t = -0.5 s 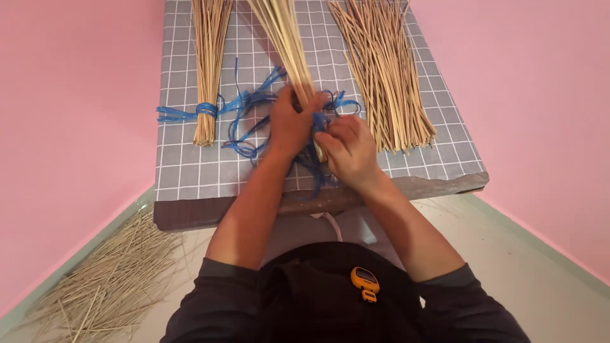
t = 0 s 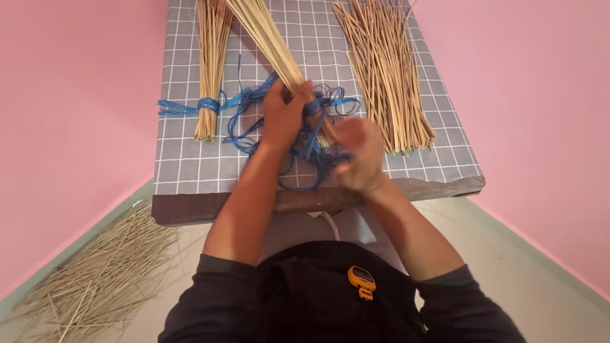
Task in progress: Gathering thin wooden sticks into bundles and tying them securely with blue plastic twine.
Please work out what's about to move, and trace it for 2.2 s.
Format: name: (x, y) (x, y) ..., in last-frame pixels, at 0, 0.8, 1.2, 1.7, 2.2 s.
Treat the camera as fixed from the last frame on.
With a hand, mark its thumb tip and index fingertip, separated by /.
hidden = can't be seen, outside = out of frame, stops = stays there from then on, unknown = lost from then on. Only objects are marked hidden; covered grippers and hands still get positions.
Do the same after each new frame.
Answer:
bundle of pale thin sticks: (268, 40) (240, 45) (221, 53) (195, 71) (212, 56)
blue plastic twine strand: (315, 114) (312, 124) (317, 110) (295, 97) (303, 108)
left hand: (310, 85)/(303, 80) (301, 85)/(301, 90) (310, 81)/(307, 85) (251, 65)/(269, 79) (283, 74)/(287, 81)
right hand: (339, 172)/(333, 136) (350, 117)/(343, 112) (319, 117)/(322, 105) (336, 128)/(340, 121) (315, 111)/(318, 87)

